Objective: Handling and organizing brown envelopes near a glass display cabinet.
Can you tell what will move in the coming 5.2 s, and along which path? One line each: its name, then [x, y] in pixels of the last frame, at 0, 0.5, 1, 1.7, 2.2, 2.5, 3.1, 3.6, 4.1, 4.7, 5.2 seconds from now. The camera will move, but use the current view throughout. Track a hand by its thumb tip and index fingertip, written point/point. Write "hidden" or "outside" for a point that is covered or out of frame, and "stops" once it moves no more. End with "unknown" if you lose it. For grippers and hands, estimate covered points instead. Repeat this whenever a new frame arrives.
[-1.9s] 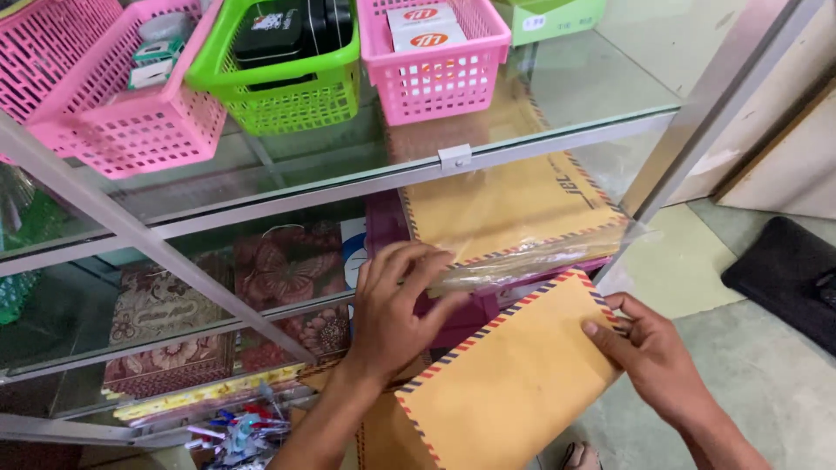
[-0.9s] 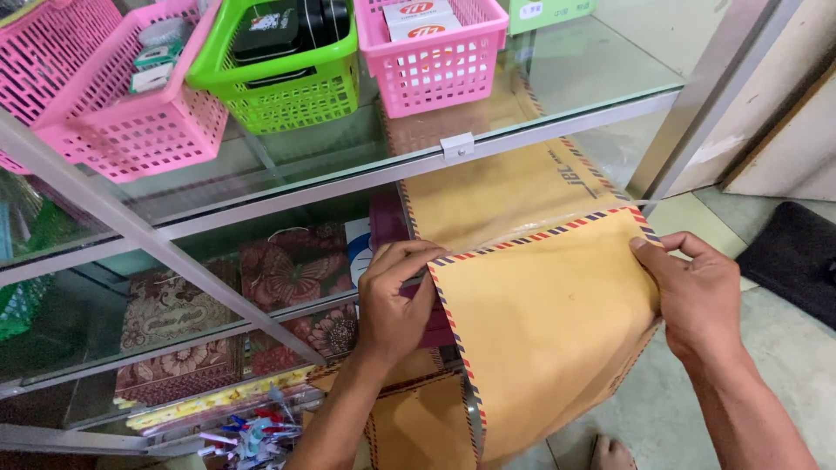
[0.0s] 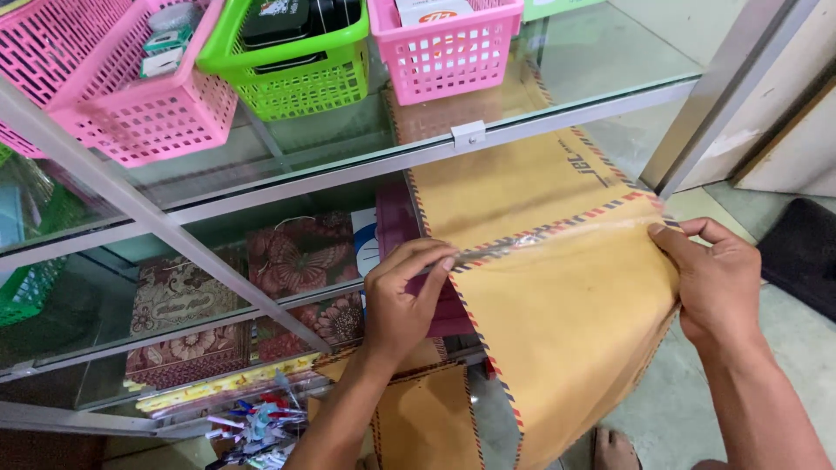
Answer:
brown airmail envelope with striped border: [568, 326] [566, 307] [561, 293] [552, 277] [534, 280] [558, 306] [536, 298] [538, 275] [541, 279] [542, 256] [535, 234]
left hand: [449, 259]/[451, 249] [448, 256]/[450, 243] [461, 271]/[463, 256] [439, 310]/[471, 260] [443, 269]/[459, 250] [469, 268]/[468, 252] [459, 258]/[464, 246] [470, 257]/[473, 240] [477, 263]/[474, 242] [470, 259]/[467, 238] [476, 266]/[468, 242]
right hand: [658, 225]/[667, 236] [658, 221]/[665, 231] [655, 218]/[665, 228] [637, 210]/[657, 207] [644, 236]/[660, 215] [650, 229]/[661, 220] [645, 233]/[657, 220] [647, 221]/[654, 211] [641, 220]/[640, 222] [647, 251]/[644, 242] [635, 253]/[633, 247]

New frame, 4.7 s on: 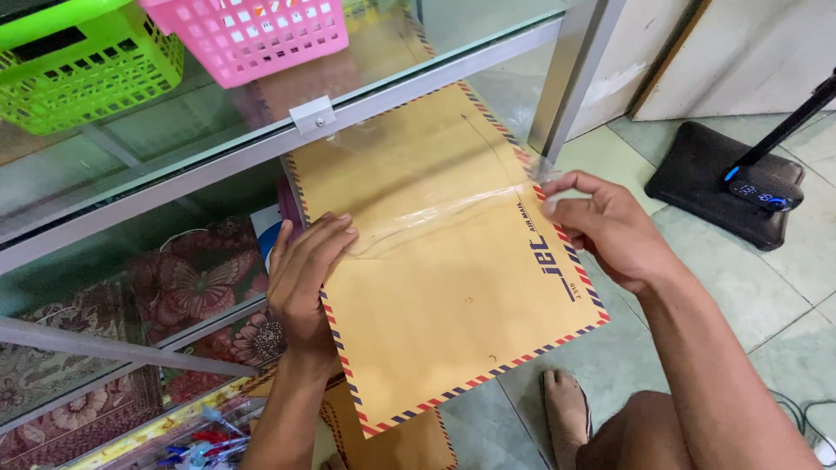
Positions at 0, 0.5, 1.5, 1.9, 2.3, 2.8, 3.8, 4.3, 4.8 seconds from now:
brown airmail envelope with striped border: [441, 235] [431, 212] [424, 192] [418, 186] [416, 166] [404, 147] [392, 134] [393, 132] [390, 126]
left hand: [358, 257]/[352, 232] [368, 262]/[353, 236] [339, 270]/[332, 231] [319, 266]/[330, 228] [320, 265]/[331, 229] [312, 263]/[330, 230] [305, 250]/[339, 238] stops
right hand: [547, 208]/[543, 198] [536, 213]/[534, 206] [422, 377]/[391, 307] [445, 319]/[389, 277] [446, 296]/[396, 242] [448, 268]/[408, 234] [406, 241]/[383, 201] [400, 242]/[373, 203] [394, 234]/[366, 198]

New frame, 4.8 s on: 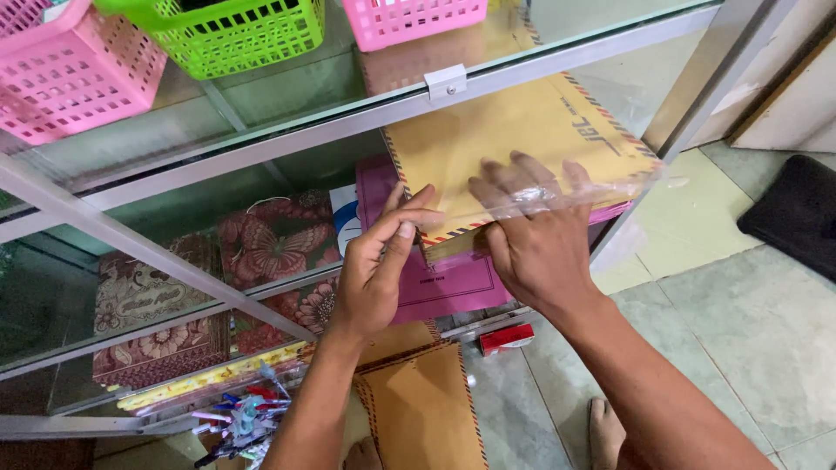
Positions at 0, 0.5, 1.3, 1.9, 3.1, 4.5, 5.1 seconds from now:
brown airmail envelope with striped border: [504, 117] [506, 116] [500, 111] [507, 141] stops
brown airmail envelope with string closure: [423, 411] [423, 411] [423, 411] [423, 411] [420, 400] [392, 411] [428, 366]
left hand: [410, 225]/[441, 220] [421, 231]/[450, 226] [422, 234]/[448, 219] [432, 239]/[449, 202] [380, 384]/[382, 366] [404, 364]/[390, 360] [387, 342]/[337, 276]
right hand: [493, 224]/[473, 184] [470, 240]/[473, 181] [481, 253]/[492, 194] [557, 233]/[555, 180] [459, 358]/[455, 338] [477, 363]/[451, 317] [481, 334]/[460, 286]

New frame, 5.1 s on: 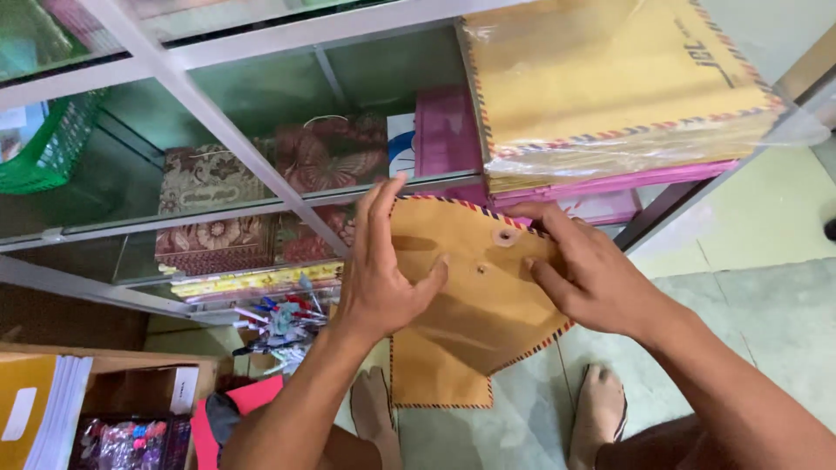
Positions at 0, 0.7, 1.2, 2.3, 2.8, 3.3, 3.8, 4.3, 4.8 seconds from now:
brown airmail envelope with string closure: [481, 285] [524, 295] [536, 267] [513, 258] [501, 263] [519, 266] [503, 284] [498, 287] [490, 302]
left hand: [439, 261]/[404, 182] [500, 279]/[513, 217] [492, 237]/[491, 223] [457, 219]/[457, 219] [436, 212]/[457, 239] [476, 265]/[477, 255] [475, 258]/[472, 251] [471, 266]/[468, 252] [488, 282]/[487, 265]
right hand: [534, 271]/[521, 219] [551, 289]/[550, 224] [599, 251]/[588, 235] [589, 235]/[591, 224] [590, 226]/[614, 221] [608, 229]/[593, 214] [567, 257]/[573, 229] [568, 251]/[569, 217] [537, 276]/[541, 249]

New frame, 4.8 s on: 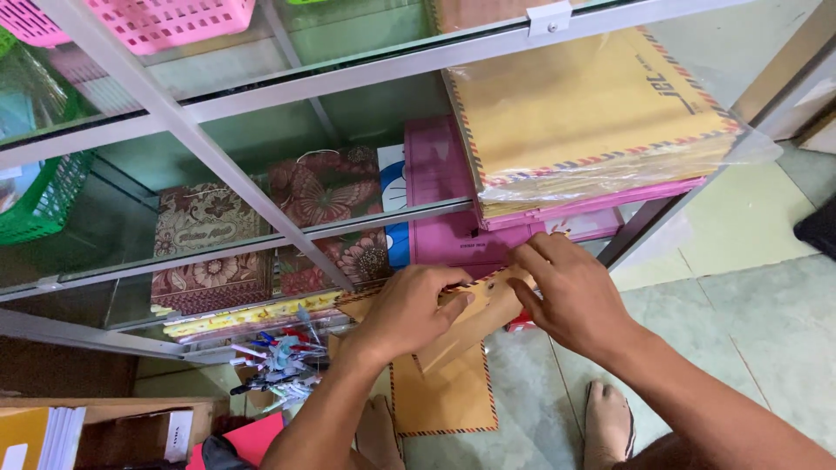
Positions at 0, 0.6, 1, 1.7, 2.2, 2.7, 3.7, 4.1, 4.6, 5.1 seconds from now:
brown airmail envelope with string closure: [473, 317] [466, 335] [460, 310] [469, 336] [462, 338] [458, 340] [455, 345] [468, 339] [459, 331] [460, 342]
left hand: [469, 298]/[468, 280] [464, 296]/[467, 275] [442, 290]/[438, 277] [465, 318]/[473, 300] [452, 312]/[461, 291] [457, 320]/[465, 301] [456, 335]/[478, 324] [458, 326]/[478, 309] [445, 316]/[470, 291] [462, 327]/[484, 295]
right hand: [517, 288]/[518, 263] [483, 331]/[483, 315] [510, 298]/[514, 287] [501, 303]/[503, 293] [527, 292]/[519, 280] [493, 309]/[493, 299] [513, 292]/[519, 286] [517, 291]/[518, 284] [503, 338]/[508, 333] [488, 350]/[488, 333]

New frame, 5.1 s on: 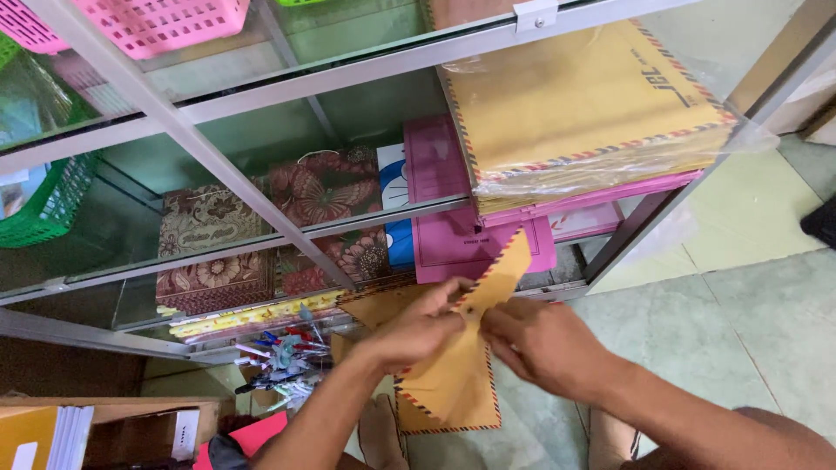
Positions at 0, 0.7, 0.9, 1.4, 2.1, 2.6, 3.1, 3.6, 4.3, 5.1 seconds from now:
brown airmail envelope with string closure: [460, 337] [476, 350] [484, 345] [489, 352] [464, 333] [465, 335] [461, 322] [466, 336] [447, 330] [449, 342]
left hand: [461, 323]/[484, 290] [471, 334]/[483, 305] [472, 334]/[484, 309] [475, 336]/[490, 318] [449, 320]/[471, 287] [447, 318]/[473, 290] [444, 314]/[469, 285] [445, 328]/[472, 299] [466, 332]/[474, 314] [439, 333]/[454, 321]
right hand: [487, 344]/[487, 328] [509, 303]/[517, 293] [511, 294]/[527, 300] [488, 303]/[498, 298] [494, 340]/[480, 326] [517, 310]/[509, 296] [487, 363]/[483, 350] [517, 335]/[517, 331] [465, 372]/[471, 360] [496, 338]/[500, 338]

